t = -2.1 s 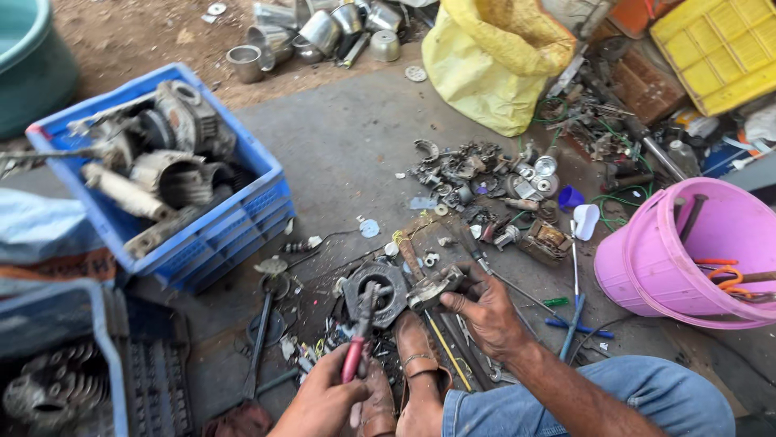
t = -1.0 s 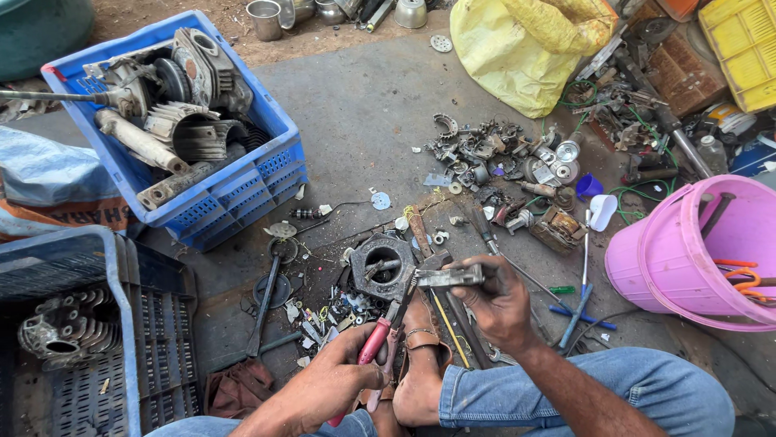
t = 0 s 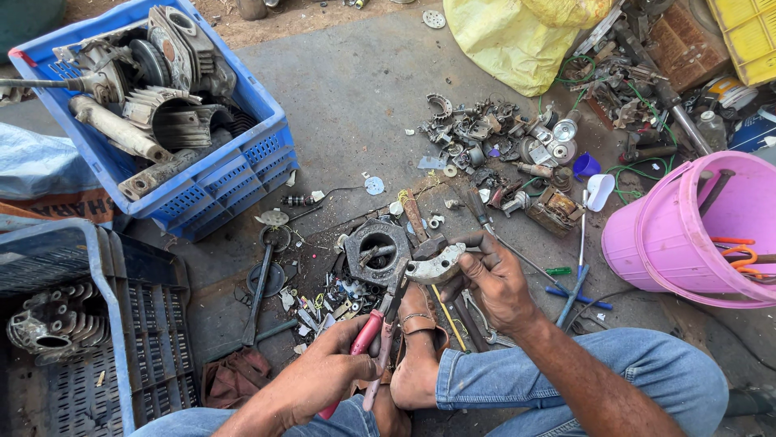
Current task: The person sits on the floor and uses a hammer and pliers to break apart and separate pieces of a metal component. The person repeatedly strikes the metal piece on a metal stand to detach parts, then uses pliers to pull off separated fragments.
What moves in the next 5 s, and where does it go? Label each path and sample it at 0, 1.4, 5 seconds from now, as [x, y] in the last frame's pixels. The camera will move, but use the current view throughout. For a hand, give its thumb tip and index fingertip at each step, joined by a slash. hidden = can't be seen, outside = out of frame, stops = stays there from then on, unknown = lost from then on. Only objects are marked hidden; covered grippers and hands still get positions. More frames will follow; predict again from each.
left hand: [375, 373]/[388, 343] [371, 373]/[380, 326] unknown
right hand: [464, 256]/[452, 245] [461, 273]/[462, 246] outside

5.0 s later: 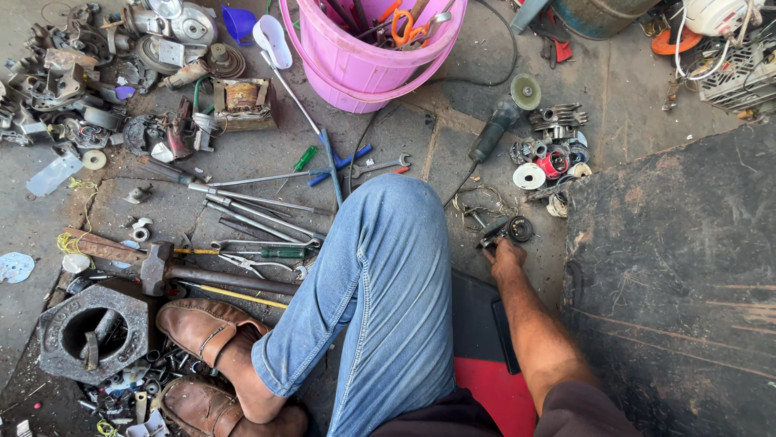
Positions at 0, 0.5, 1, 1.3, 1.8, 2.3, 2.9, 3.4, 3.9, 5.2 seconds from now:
red-handled pliers: hidden hidden [58, 427] outside outside outside outside outside outside outside
curved metal clutch shoe: hidden [509, 220] [328, 146] [95, 294] [38, 345] [33, 373] [53, 349] [34, 379] [34, 364] [57, 356]
right hand: [495, 234]/[498, 233] [510, 221]/[522, 201] [336, 153]/[320, 113] [100, 262]/[86, 252] [70, 308]/[62, 332] [79, 321]/[72, 365] [93, 335]/[66, 324] [80, 352]/[55, 353] [53, 347]/[50, 352] [88, 340]/[65, 335]

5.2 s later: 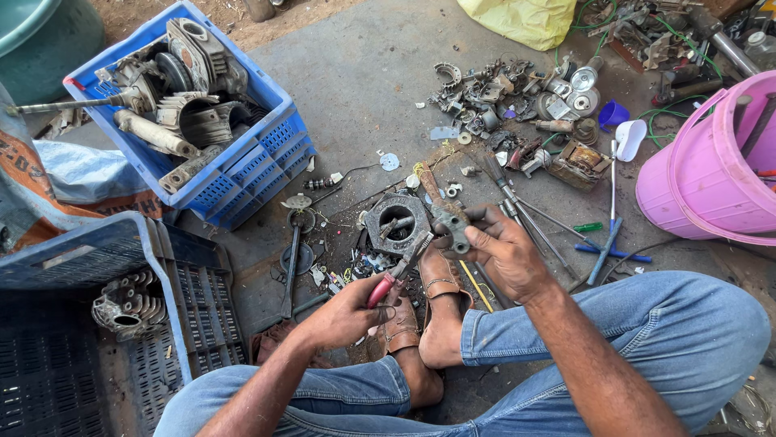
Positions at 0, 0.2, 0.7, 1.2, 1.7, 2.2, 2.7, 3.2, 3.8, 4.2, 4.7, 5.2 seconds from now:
red-handled pliers: [392, 277] [392, 274] [389, 271] [385, 274] [391, 283] [384, 284] [382, 292] [385, 293] [380, 284] [377, 263] [359, 250] [360, 252]
curved metal clutch shoe: [450, 225] [453, 225] [446, 230] [442, 238] [441, 250] [442, 245] [438, 244] [436, 248] [434, 247] [419, 218] [367, 212] [375, 212]
left hand: [396, 313]/[398, 297] [394, 314]/[397, 294] [390, 310]/[394, 280] [383, 312]/[389, 265] [375, 321]/[398, 274] [377, 318]/[397, 273] [380, 323]/[389, 291] [382, 321]/[387, 291] [378, 312]/[391, 287] [377, 296]/[374, 284] [368, 273]/[358, 270] [362, 275]/[357, 263]
right hand: [470, 229]/[460, 218] [472, 228]/[458, 215] [459, 246]/[449, 222] [461, 245]/[445, 226] [457, 246]/[440, 232] [458, 241]/[443, 229] [457, 240]/[442, 231] [455, 241]/[442, 231] [446, 244]/[433, 234] [434, 216]/[423, 204] [437, 233]/[439, 224] [407, 221]/[409, 212]

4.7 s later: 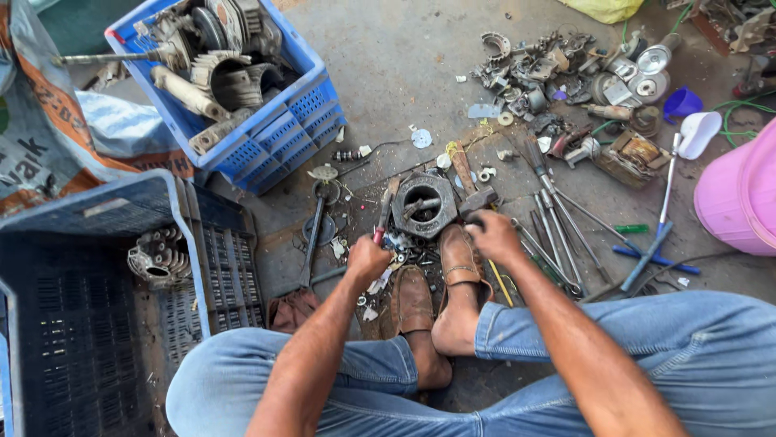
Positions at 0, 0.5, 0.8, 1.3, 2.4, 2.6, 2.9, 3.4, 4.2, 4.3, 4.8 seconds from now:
red-handled pliers: [381, 228] [382, 230] [386, 236] [389, 239] [390, 241] [392, 237] [395, 239] [397, 239] stops
curved metal clutch shoe: [393, 189] [401, 190] [408, 201] [410, 203] [406, 210] [407, 207] [411, 205] stops
metal-handled hammer: [484, 210] [484, 210] [484, 210] [476, 212] [412, 192] [410, 189] [417, 152] [389, 166] [391, 118] [400, 179] [392, 159]
short metal rod: [413, 208] [422, 200] [496, 209] hidden hidden hidden hidden hidden hidden hidden hidden
left hand: [388, 252]/[378, 248] [382, 253]/[378, 240] [385, 261]/[383, 244] [392, 263]/[392, 245] [404, 248]/[394, 255] [404, 253]/[392, 259] stops
right hand: [464, 219]/[467, 209] [433, 203]/[436, 193] [484, 213]/[506, 211] [489, 247]/[507, 240] [438, 237]/[437, 194] [437, 240]/[437, 197] [447, 203]/[457, 170] [432, 214]/[436, 180] [452, 187]/[460, 187] [441, 215]/[455, 205] [442, 206]/[456, 199]

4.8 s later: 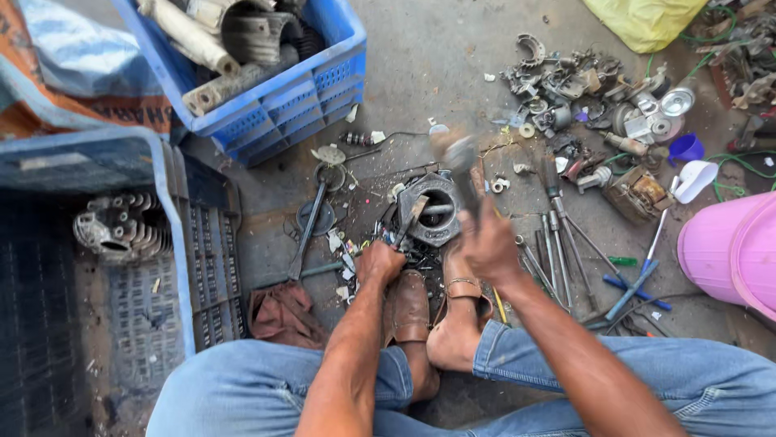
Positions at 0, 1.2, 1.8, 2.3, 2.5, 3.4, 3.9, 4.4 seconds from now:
metal-handled hammer: [464, 182] [440, 191] [455, 193] [464, 195] [437, 190] [439, 193] [460, 192] [458, 190]
left hand: [396, 254]/[387, 255] [400, 253]/[390, 252] [401, 256]/[391, 255] [402, 254]/[393, 257] [404, 253]/[391, 251] [402, 241]/[393, 240] [406, 251]/[395, 251] [405, 255]/[393, 254]
right hand: [464, 219]/[477, 213] [456, 211]/[471, 216] [467, 223]/[480, 225] [468, 223]/[475, 229] [450, 211]/[465, 220] [454, 211]/[469, 215] [472, 218]/[482, 231] [470, 222]/[478, 229]

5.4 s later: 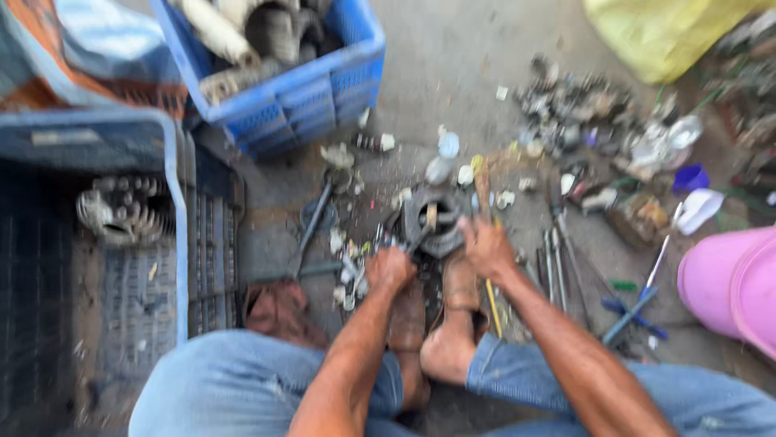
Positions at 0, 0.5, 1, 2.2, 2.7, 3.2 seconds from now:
metal-handled hammer: [451, 197] [451, 202] [447, 217] [452, 210] [459, 205] [459, 213]

